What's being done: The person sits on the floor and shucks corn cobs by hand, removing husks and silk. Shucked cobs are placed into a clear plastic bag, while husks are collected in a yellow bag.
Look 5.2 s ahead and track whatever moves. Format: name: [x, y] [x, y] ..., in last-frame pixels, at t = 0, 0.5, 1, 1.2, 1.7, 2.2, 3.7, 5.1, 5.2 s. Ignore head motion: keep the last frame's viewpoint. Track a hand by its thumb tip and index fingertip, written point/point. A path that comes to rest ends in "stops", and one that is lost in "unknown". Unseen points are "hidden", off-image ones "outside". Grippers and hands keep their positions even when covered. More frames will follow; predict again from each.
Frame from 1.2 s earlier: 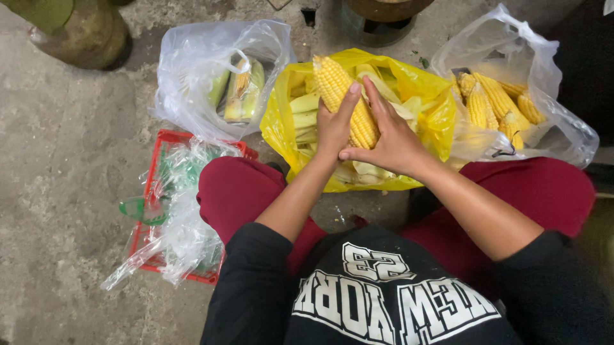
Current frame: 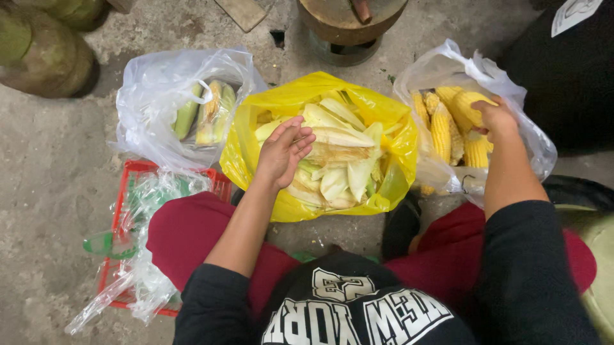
pile of corn husks: [328, 153] [328, 153] [327, 153] [314, 144] [318, 142] [324, 155] stops
plastic-wrapped pack of unshucked corn: [215, 113] [215, 113] [215, 113] [215, 113] [215, 113] [215, 113] [212, 121] [209, 74] [218, 47]
left hand: [296, 128]/[301, 120] [279, 127]/[281, 120] [284, 146]/[266, 121] [269, 174]/[232, 136] [239, 156]/[224, 131] [235, 153]/[220, 126] [214, 122]/[204, 120] [201, 88]/[183, 80] [210, 78]/[187, 49]
right hand: [472, 108]/[490, 102] [469, 116]/[478, 108] [344, 152]/[368, 122] [299, 194]/[299, 150] [311, 167]/[293, 132] [388, 121]/[390, 114] [323, 163]/[315, 149] [352, 145]/[350, 128] [358, 138]/[356, 121]

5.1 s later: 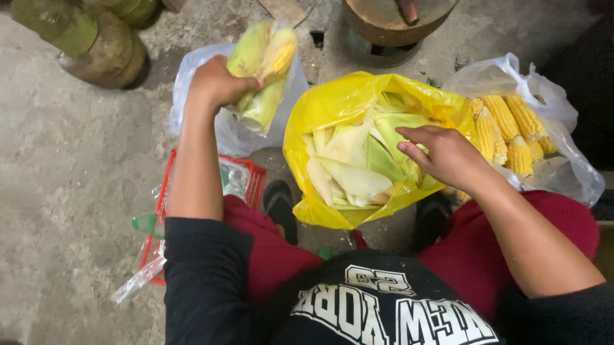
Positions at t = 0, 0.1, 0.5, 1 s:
plastic-wrapped pack of unshucked corn: [262, 75] [277, 49] [406, 88] [405, 107]
left hand: [256, 87]/[238, 80] [270, 77]/[249, 50] [373, 135]/[364, 84] [382, 151]/[367, 107]
right hand: [403, 149]/[401, 132] [410, 142]/[408, 126] [421, 102]/[458, 37] [430, 90]/[448, 80]

